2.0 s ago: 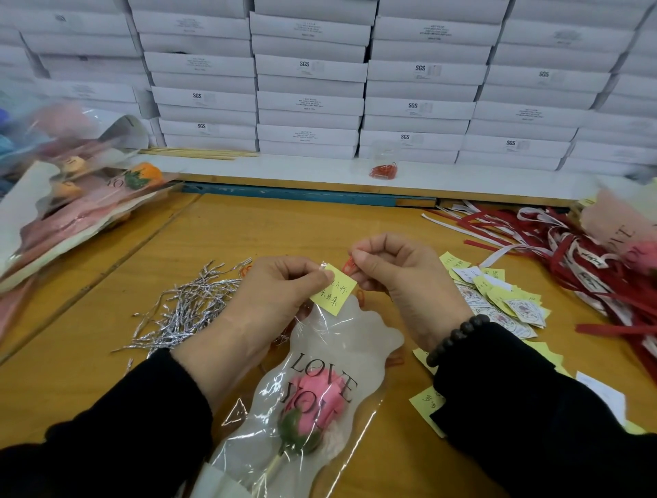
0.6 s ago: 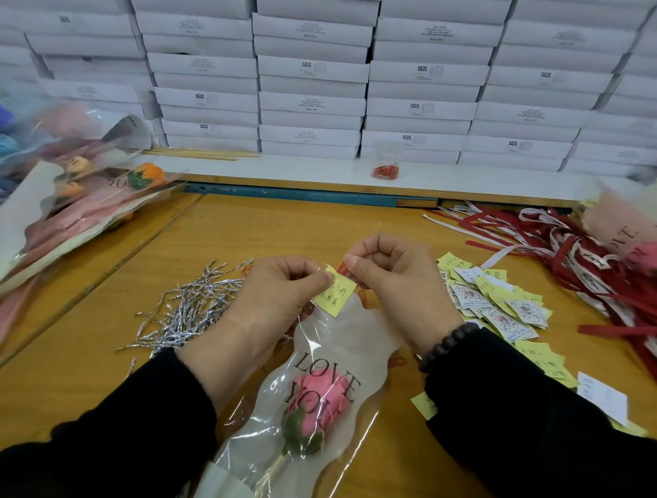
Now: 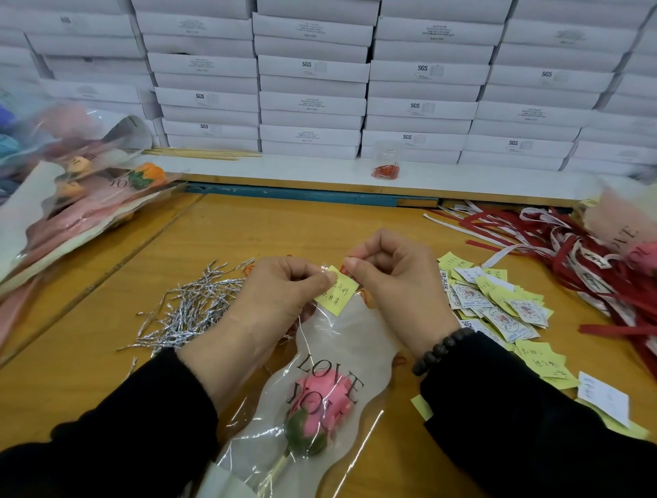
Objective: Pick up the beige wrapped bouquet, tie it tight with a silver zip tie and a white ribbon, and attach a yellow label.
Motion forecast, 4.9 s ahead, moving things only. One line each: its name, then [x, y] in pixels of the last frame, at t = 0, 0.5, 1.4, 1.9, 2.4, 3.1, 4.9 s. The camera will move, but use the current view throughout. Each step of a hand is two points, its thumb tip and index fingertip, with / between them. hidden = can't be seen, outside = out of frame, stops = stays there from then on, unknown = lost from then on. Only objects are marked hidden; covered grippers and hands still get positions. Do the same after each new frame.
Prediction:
yellow handwritten label: [337, 292] [335, 290] [333, 292] [330, 293] [323, 288] [340, 272] hidden
left hand: [336, 276]/[333, 291] [335, 274]/[333, 288] [335, 276]/[336, 284] [334, 275]/[333, 283] [330, 270]/[333, 277] [334, 278]/[335, 297] unknown
right hand: [340, 258]/[345, 260] [343, 257]/[344, 259] [335, 262]/[336, 259] [333, 264]/[333, 265] [330, 271]/[331, 267] [351, 255]/[344, 257] unknown

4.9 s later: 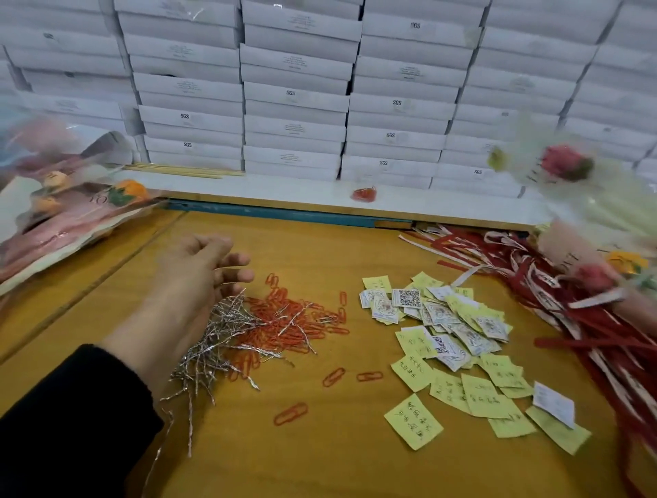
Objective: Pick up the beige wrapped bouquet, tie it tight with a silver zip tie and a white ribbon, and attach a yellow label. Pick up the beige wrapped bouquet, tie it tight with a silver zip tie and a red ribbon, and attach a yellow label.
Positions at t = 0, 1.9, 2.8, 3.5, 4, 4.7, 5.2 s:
peach rose bouquet in beige wrap: [53, 258] hidden hidden [329, 327] [337, 329] [334, 330] [332, 331]

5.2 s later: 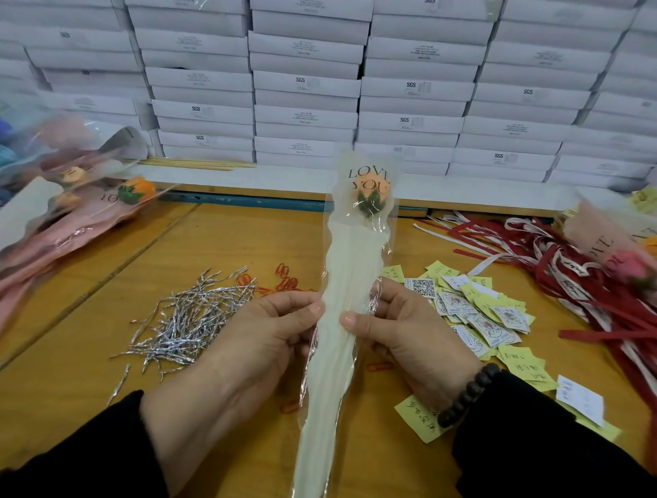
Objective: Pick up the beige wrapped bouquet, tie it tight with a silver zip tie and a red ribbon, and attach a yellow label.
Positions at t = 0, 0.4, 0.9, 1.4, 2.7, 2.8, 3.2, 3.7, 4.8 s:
peach rose bouquet in beige wrap: [336, 318] [335, 320] [339, 318] [337, 319] [335, 322] [339, 322] [337, 325] [324, 309] [284, 297]
left hand: [327, 313]/[336, 308] [334, 318]/[336, 323] [341, 317]/[345, 319] [340, 324]/[347, 324] [337, 311]/[348, 323] [345, 315]/[352, 325] [347, 322]/[352, 332] [332, 306]/[335, 317] [295, 284]/[297, 293]
right hand: [335, 322]/[333, 291] [333, 325]/[330, 291] [332, 321]/[333, 290] [328, 321]/[331, 293] [333, 324]/[341, 321] [330, 325]/[341, 317] [326, 336]/[328, 321] [330, 309]/[337, 312] [255, 457]/[259, 449]

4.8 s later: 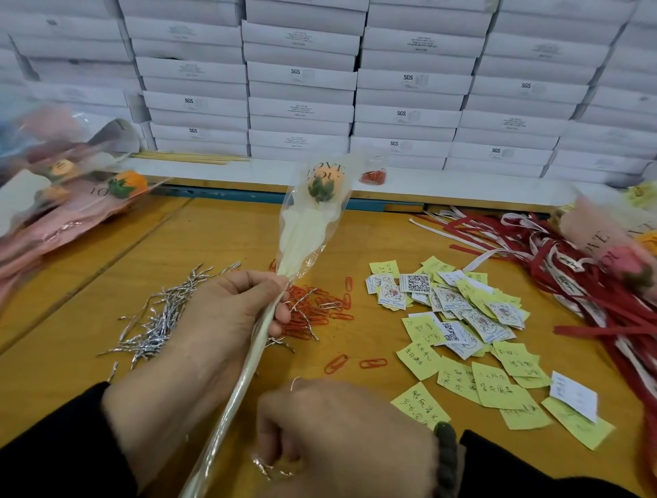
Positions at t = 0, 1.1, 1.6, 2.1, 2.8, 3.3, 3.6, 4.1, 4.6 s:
peach rose bouquet in beige wrap: [276, 293] [324, 304] [319, 304] [321, 309] [323, 303] [318, 306] [312, 304] [321, 305] [313, 303]
silver twist tie: [265, 469] [313, 296] [314, 298] [322, 305] [327, 303] [325, 308] [323, 311] [329, 304] [323, 310]
left hand: [288, 280]/[289, 288] [329, 296]/[336, 307] [315, 290]/[329, 304] [321, 299]/[322, 290] [331, 294]/[340, 323] [332, 296]/[333, 311] [323, 296]/[321, 314] [334, 300]/[335, 315] [327, 295]/[326, 310]
right hand: [244, 456]/[249, 447] [328, 294]/[324, 299] [322, 306]/[338, 296] [328, 310]/[331, 302] [324, 307]/[323, 302] [326, 304]/[329, 297] [344, 316]/[333, 297] [329, 305]/[329, 323] [318, 319]/[320, 313]

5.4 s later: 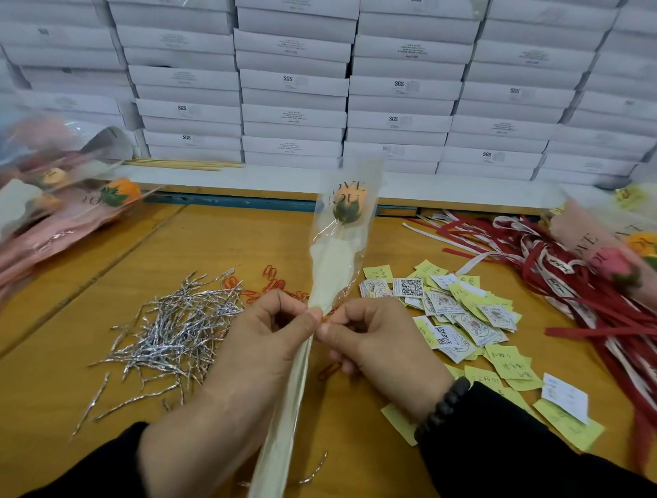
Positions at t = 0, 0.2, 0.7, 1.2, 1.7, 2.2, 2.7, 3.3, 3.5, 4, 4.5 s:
peach rose bouquet in beige wrap: [312, 319] [309, 320] [322, 323] [337, 322] [318, 322] [309, 318] [306, 313] [308, 308] [284, 295] [287, 298] [325, 316]
red ribbon: hidden hidden hidden hidden hidden [583, 332] [555, 220] [325, 318] [322, 309] [338, 295] [337, 324]
left hand: [326, 312]/[320, 323] [321, 308]/[316, 322] [333, 316]/[323, 328] [347, 325]/[351, 337] [330, 321]/[327, 328] [319, 315]/[320, 321] [314, 308]/[319, 314] [317, 308]/[325, 313] [289, 287]/[301, 298] [293, 293]/[300, 305] [335, 321]/[338, 329]
right hand: [310, 325]/[317, 340] [307, 325]/[323, 345] [335, 289]/[333, 313] [345, 288]/[354, 307] [448, 264]/[439, 263] [584, 311]/[578, 303] [558, 216]/[558, 223] [326, 328]/[324, 335] [346, 314]/[345, 321] [394, 303]/[398, 316] [334, 314]/[331, 333]

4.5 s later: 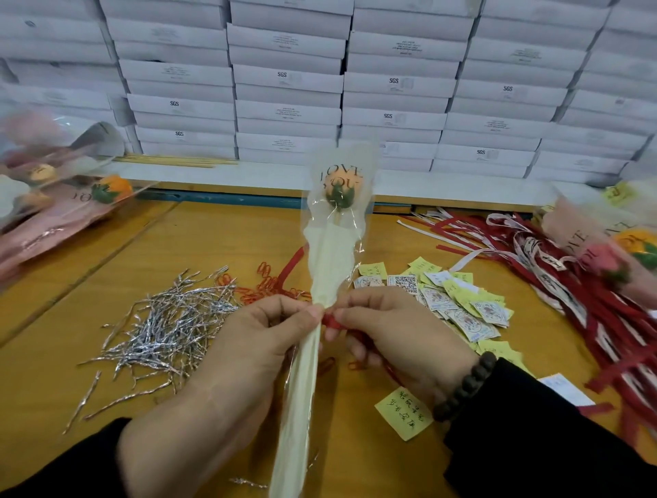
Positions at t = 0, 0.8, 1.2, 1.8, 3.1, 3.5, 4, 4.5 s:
peach rose bouquet in beige wrap: [318, 312] [320, 318] [315, 323] [313, 329] [332, 359] [332, 368] stops
red ribbon: [331, 320] [333, 325] [333, 325] [330, 341] [325, 324] [325, 324] stops
left hand: [328, 317]/[331, 325] [330, 324]/[327, 310] [326, 324]/[315, 314] [321, 327]/[308, 329] [341, 354]/[339, 335] [327, 321]/[345, 324] [311, 324]/[349, 292] [337, 342]/[326, 339]
right hand: [328, 310]/[325, 329] [320, 305]/[327, 329] [333, 301]/[330, 314] [341, 336]/[339, 346] [333, 318]/[333, 307] [324, 329]/[319, 335] [322, 331]/[316, 340] [324, 323]/[324, 331]

